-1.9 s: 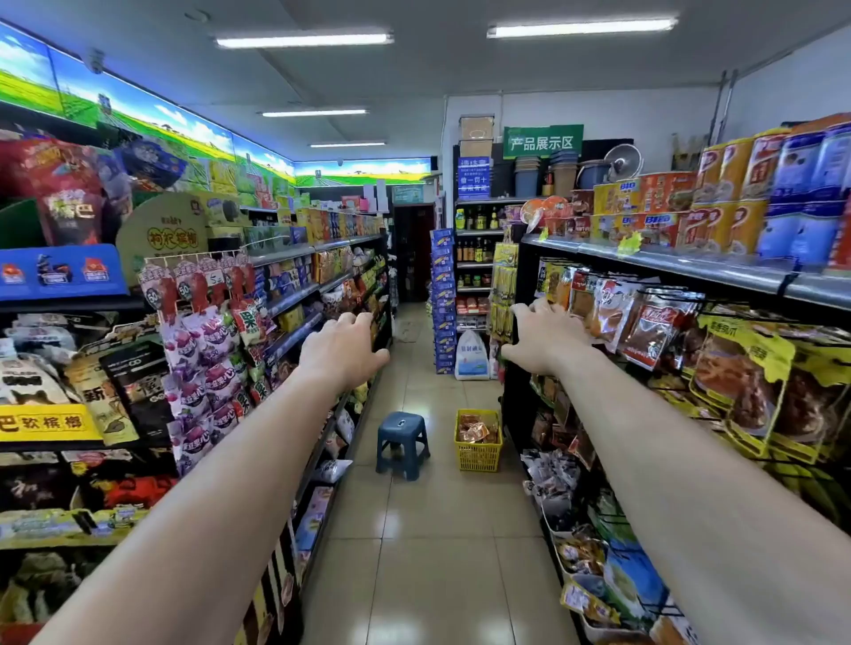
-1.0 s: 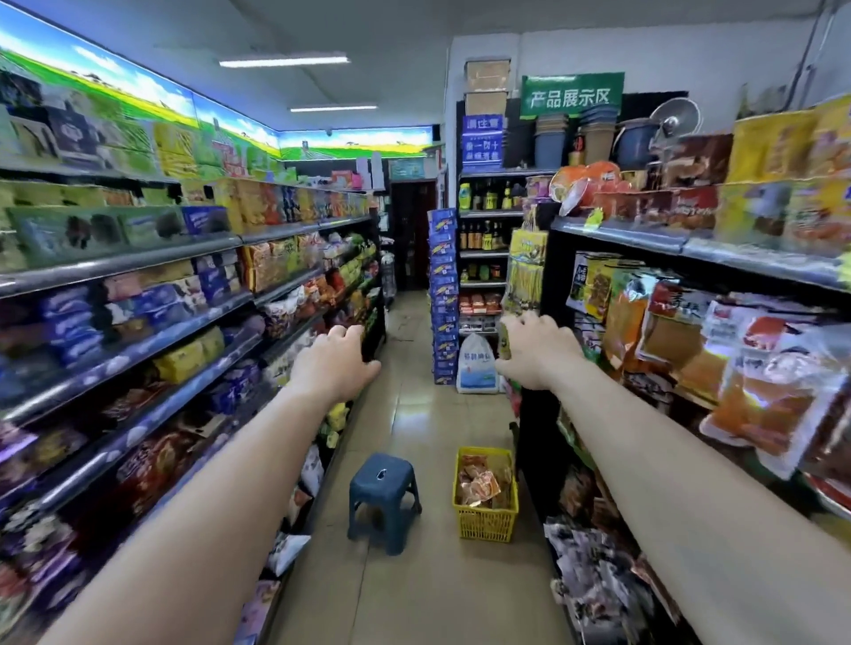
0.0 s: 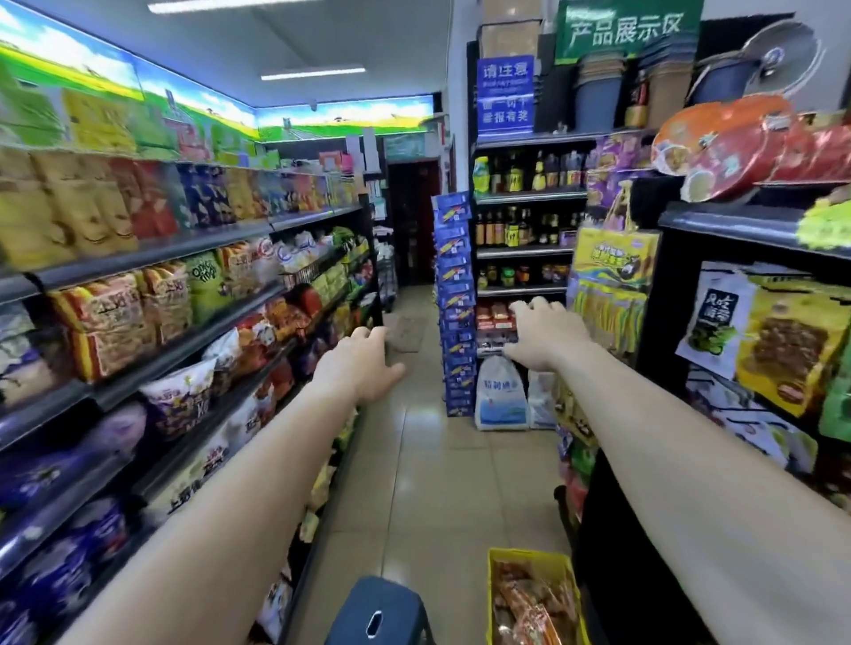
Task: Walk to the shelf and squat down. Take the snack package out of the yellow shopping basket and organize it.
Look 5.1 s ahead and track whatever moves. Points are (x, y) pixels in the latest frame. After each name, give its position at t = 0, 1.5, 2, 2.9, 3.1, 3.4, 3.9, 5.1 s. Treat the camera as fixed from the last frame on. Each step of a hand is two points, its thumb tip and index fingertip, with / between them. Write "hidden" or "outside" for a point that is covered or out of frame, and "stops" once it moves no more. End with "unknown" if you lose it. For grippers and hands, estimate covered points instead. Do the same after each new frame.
left hand: (402, 362)/(383, 328) (461, 262)/(456, 252) (504, 258)/(505, 248) (566, 273)/(586, 258) (602, 293)/(624, 277) (651, 350)/(676, 334) (633, 447)/(653, 443) (550, 578)/(565, 574)
right hand: (501, 345)/(516, 312) (496, 266)/(504, 254) (532, 264)/(545, 253) (588, 280)/(620, 262) (627, 295)/(664, 281) (683, 359)/(733, 352) (657, 465)/(696, 471) (561, 617)/(589, 627)

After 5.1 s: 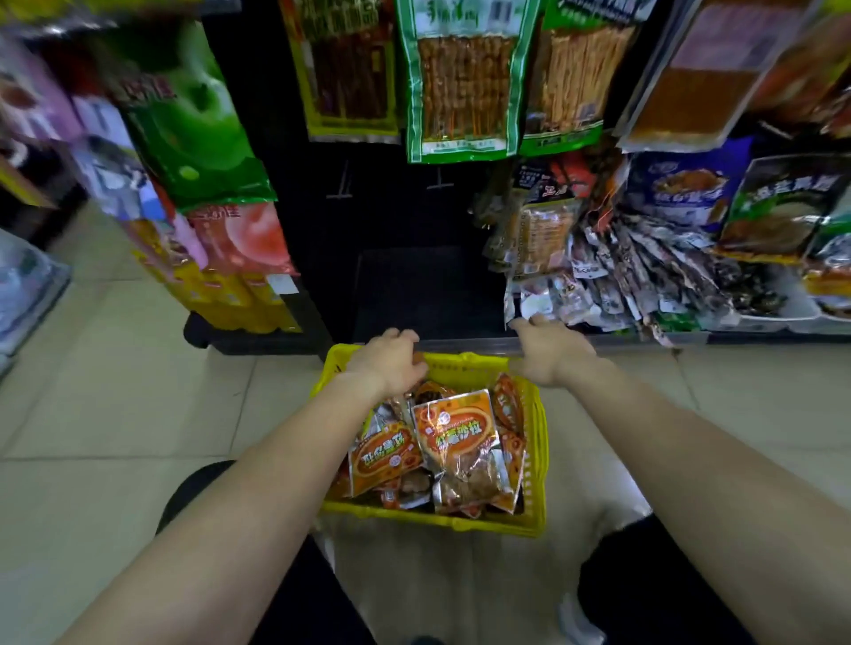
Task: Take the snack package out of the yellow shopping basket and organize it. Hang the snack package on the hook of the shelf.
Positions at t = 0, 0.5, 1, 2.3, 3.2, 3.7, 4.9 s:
orange snack packet: (460, 446) (460, 448) (467, 410) (437, 387) (432, 353) (420, 359) (378, 235)
orange snack packet: hidden (380, 410) (383, 424) (379, 373) (428, 316) (418, 308) (367, 204)
left hand: (427, 364)/(414, 337) (425, 422)/(404, 401) (421, 478)/(408, 430) (420, 337)/(422, 339) (401, 330)/(407, 321) (385, 318)/(383, 307) (388, 273)/(379, 250)
right hand: (505, 363)/(513, 322) (468, 419)/(477, 389) (479, 390)/(484, 381) (439, 370)/(452, 355) (449, 326)/(460, 324) (448, 313)/(444, 311) (392, 213)/(389, 205)

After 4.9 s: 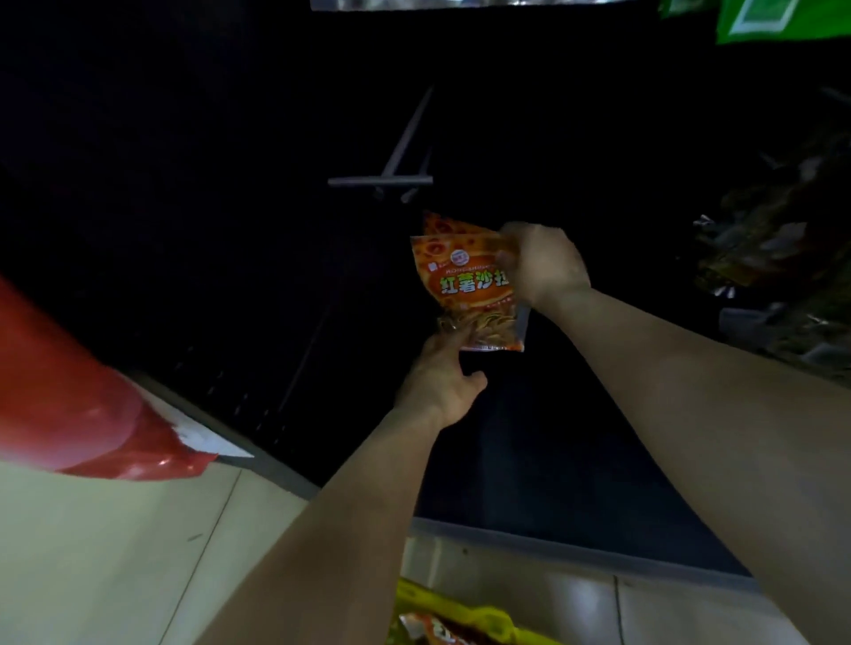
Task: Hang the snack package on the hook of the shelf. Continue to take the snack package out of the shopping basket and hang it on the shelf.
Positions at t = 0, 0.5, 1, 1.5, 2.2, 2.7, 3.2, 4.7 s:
left hand: (482, 369)/(469, 318) (494, 370)/(478, 316) (487, 377)/(473, 322) (477, 637)/(460, 555) outside outside unknown
right hand: (504, 247)/(499, 231) (529, 329)/(527, 291) (525, 346)/(515, 294) (677, 609)/(641, 526) outside outside unknown

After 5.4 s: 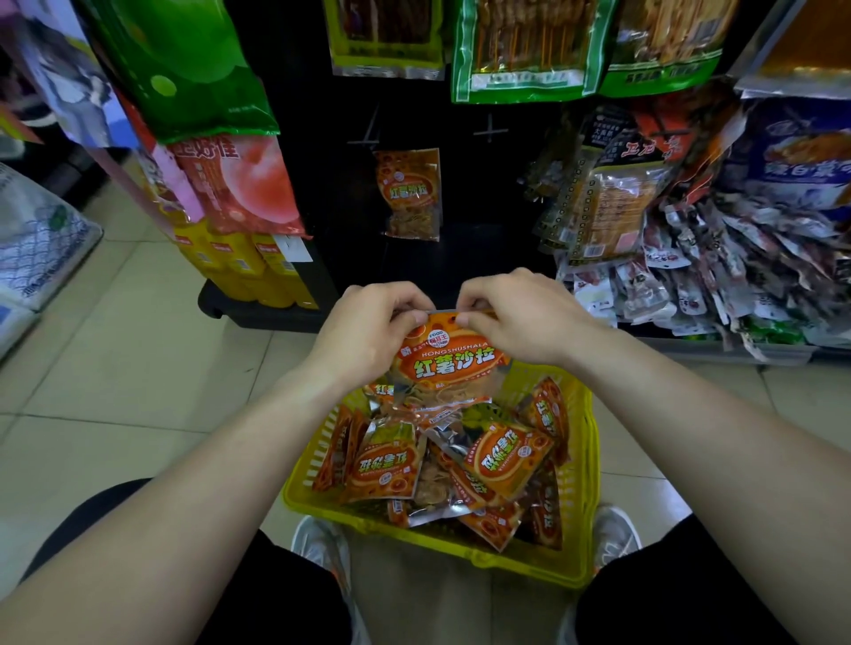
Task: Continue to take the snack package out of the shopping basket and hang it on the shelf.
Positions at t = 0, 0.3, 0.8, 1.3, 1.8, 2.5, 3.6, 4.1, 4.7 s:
orange snack packet: (449, 323) (452, 314) (441, 205) (424, 188) (412, 176) (412, 171) hidden hidden hidden
orange snack packet: (451, 367) (453, 365) (435, 240) (403, 200) (404, 207) (410, 207) (407, 219) stops
orange snack packet: (492, 451) (492, 451) (492, 451) (492, 451) (492, 451) (492, 451) (492, 451) (476, 438) (479, 398)
orange snack packet: (387, 457) (387, 457) (387, 457) (387, 457) (387, 457) (387, 457) (387, 457) (393, 442) (386, 437)
left hand: (427, 309)/(437, 310) (417, 322)/(421, 294) (360, 315)/(358, 301) (387, 290)/(387, 286) (412, 287)/(411, 273) (417, 270)/(413, 239) (440, 422)/(418, 403) (430, 474)/(429, 429) (372, 406)/(380, 403)
right hand: (454, 313)/(458, 312) (458, 314)/(459, 314) (449, 207)/(451, 204) (414, 185)/(416, 180) (428, 196)/(440, 167) (428, 265)/(428, 232) (483, 397)/(480, 383) (505, 465)/(495, 445) (481, 364)/(480, 369)

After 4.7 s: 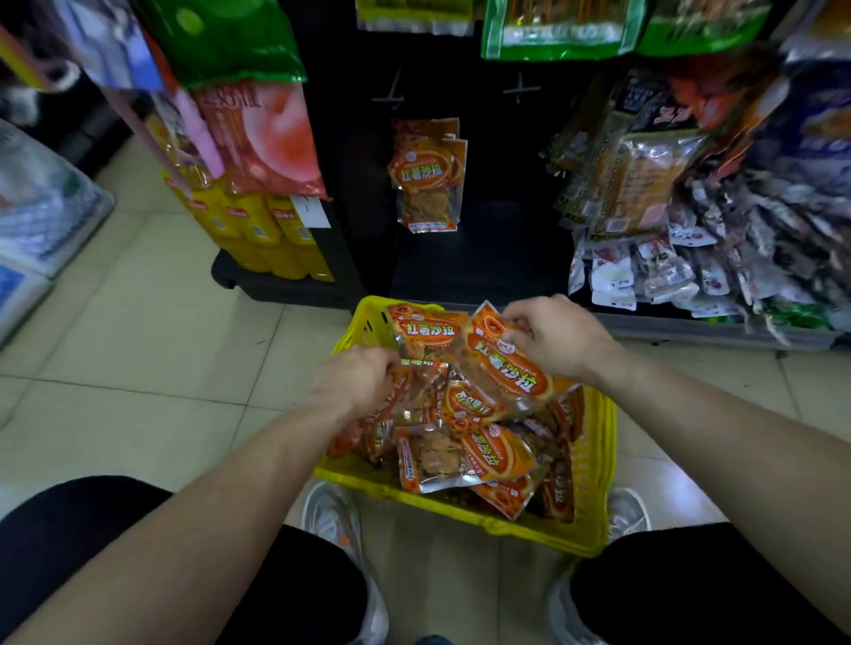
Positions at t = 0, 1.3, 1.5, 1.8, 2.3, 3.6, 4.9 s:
orange snack packet: (503, 362) (542, 368) (541, 350) (544, 379) (541, 375) (491, 303) (479, 258)
orange snack packet: (403, 403) (468, 367) (459, 348) (454, 367) (468, 376) (478, 354) (494, 328)
left hand: (390, 371)/(398, 369) (449, 312)/(449, 295) (429, 298)/(432, 296) (450, 307)/(451, 300) (469, 316)/(476, 302) (444, 297)/(449, 289) (419, 295)/(412, 278)
right hand: (503, 331)/(502, 335) (492, 318)/(503, 330) (500, 306)/(506, 320) (492, 329)/(497, 323) (504, 323)/(481, 321) (504, 304)/(494, 297) (501, 266)/(498, 270)

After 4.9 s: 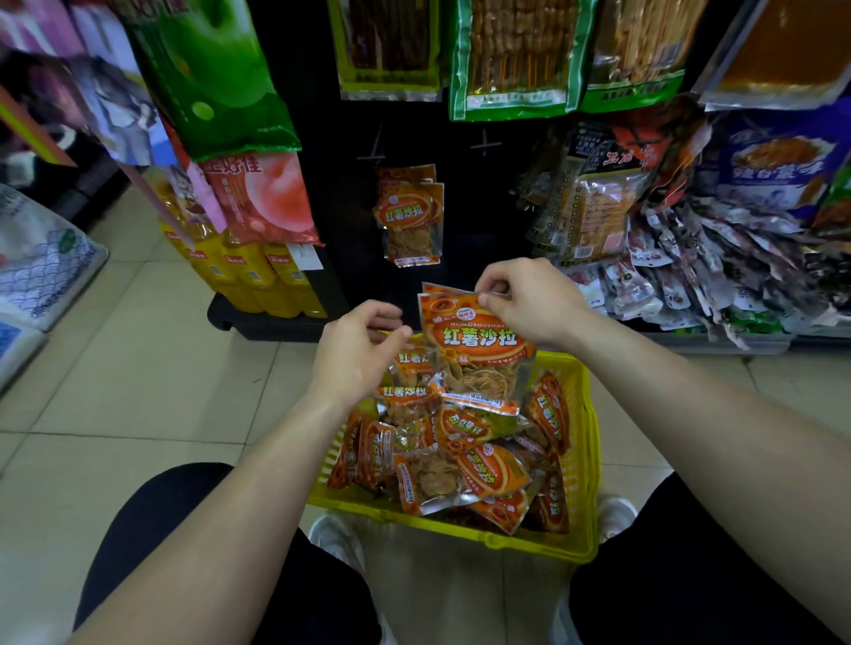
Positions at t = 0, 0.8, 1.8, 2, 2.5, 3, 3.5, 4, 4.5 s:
orange snack packet: (459, 291) (408, 223) (401, 196) stops
orange snack packet: (476, 351) (412, 247) (405, 235) (407, 235) (409, 242) stops
orange snack packet: (411, 362) (411, 362) (411, 362) (411, 362) (411, 362) (411, 362) (411, 362) (423, 368) (435, 362)
orange snack packet: (476, 424) (476, 424) (476, 424) (476, 424) (476, 424) (476, 424) (476, 424) (473, 449) (489, 457)
left hand: (408, 327)/(401, 311) (407, 290)/(407, 288) (413, 282)/(408, 252) (414, 280)/(409, 249) (408, 291)/(407, 266) (431, 390)/(424, 364) (427, 428)/(421, 402) (414, 376)/(380, 347) (422, 354)/(416, 365)
right hand: (479, 296)/(476, 300) (418, 219)/(415, 220) (428, 286)/(419, 258) (425, 282)/(416, 250) (457, 294)/(455, 273) (504, 382)/(501, 359) (496, 420)/(505, 417) (478, 439)/(519, 414) (486, 439)/(490, 394)

